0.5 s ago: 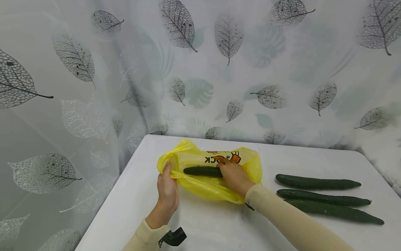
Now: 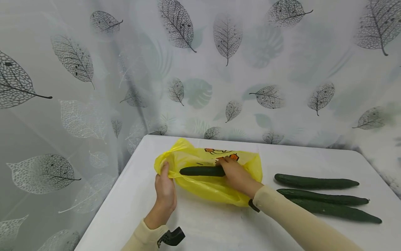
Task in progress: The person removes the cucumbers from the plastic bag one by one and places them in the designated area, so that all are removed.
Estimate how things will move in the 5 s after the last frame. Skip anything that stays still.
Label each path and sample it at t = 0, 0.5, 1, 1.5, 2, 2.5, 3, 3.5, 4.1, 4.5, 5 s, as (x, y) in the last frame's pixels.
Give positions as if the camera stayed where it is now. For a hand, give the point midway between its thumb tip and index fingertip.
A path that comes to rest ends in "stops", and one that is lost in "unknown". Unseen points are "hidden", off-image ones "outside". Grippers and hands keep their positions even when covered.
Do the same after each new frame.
dark green cucumber: (209, 171) (207, 173) (211, 168) (227, 151) (268, 127) (282, 149) (299, 187) (311, 210) (314, 217) stops
left hand: (171, 159) (169, 158) (169, 158) (166, 159) (165, 160) (164, 160) (161, 161) (162, 161) (165, 161) stops
right hand: (222, 170) (218, 174) (217, 173) (228, 160) (263, 142) (285, 157) (307, 191) (326, 214) (332, 222) (332, 224) (331, 226)

